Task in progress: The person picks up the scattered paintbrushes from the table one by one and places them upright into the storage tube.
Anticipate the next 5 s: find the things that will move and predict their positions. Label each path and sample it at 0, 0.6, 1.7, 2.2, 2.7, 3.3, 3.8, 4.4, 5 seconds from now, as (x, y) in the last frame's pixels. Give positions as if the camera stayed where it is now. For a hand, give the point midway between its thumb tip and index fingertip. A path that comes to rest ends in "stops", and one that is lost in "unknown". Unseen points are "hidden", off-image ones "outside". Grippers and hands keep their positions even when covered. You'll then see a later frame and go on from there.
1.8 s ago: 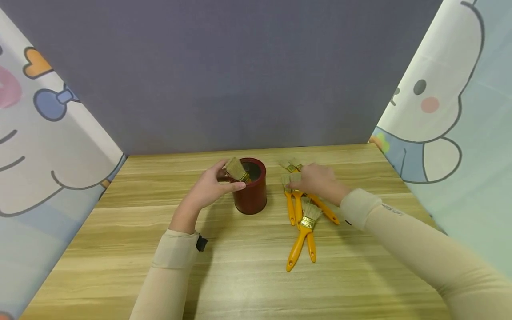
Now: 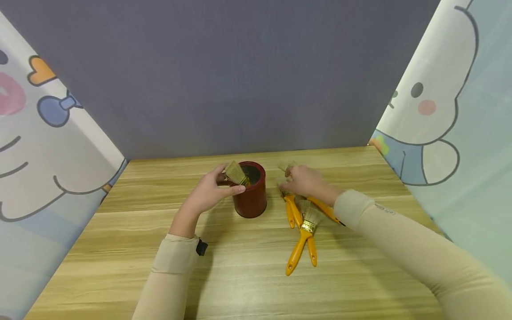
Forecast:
wide yellow paintbrush: (302, 241) (302, 241) (303, 211) (280, 159) (257, 164) (246, 170) stops
medium yellow paintbrush: (322, 206) (322, 206) (322, 206) (322, 206) (322, 206) (322, 206) (322, 206) (322, 206) (334, 213)
right hand: (285, 187) (304, 217) (315, 207) (290, 155) (254, 160) (243, 169) (267, 158) (306, 189) (329, 214)

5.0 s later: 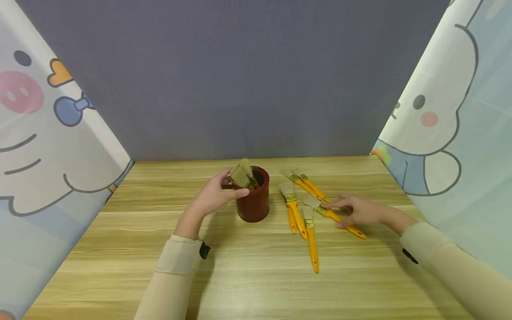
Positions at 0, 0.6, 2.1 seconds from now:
medium yellow paintbrush: (335, 217) (346, 221) (302, 166)
right hand: (331, 219) (334, 217) (315, 161)

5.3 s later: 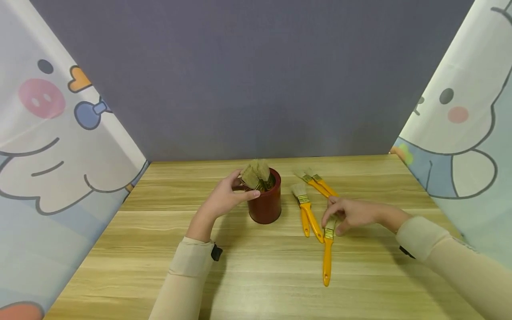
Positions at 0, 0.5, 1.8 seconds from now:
narrow yellow paintbrush: (328, 248) (333, 246) (309, 149)
right hand: (333, 237) (343, 239) (330, 142)

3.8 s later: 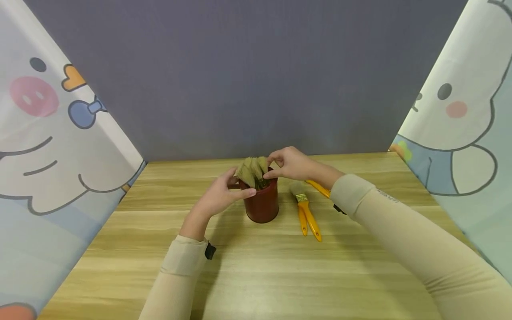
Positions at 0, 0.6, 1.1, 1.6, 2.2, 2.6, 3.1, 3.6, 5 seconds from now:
narrow yellow paintbrush: (325, 185) (325, 185) (325, 185) (325, 185) (334, 182) (335, 182) (335, 177) (299, 126) (265, 177)
right hand: (264, 173) (293, 155) (312, 169) (314, 175) (319, 176) (319, 178) (320, 167) (301, 121) (259, 177)

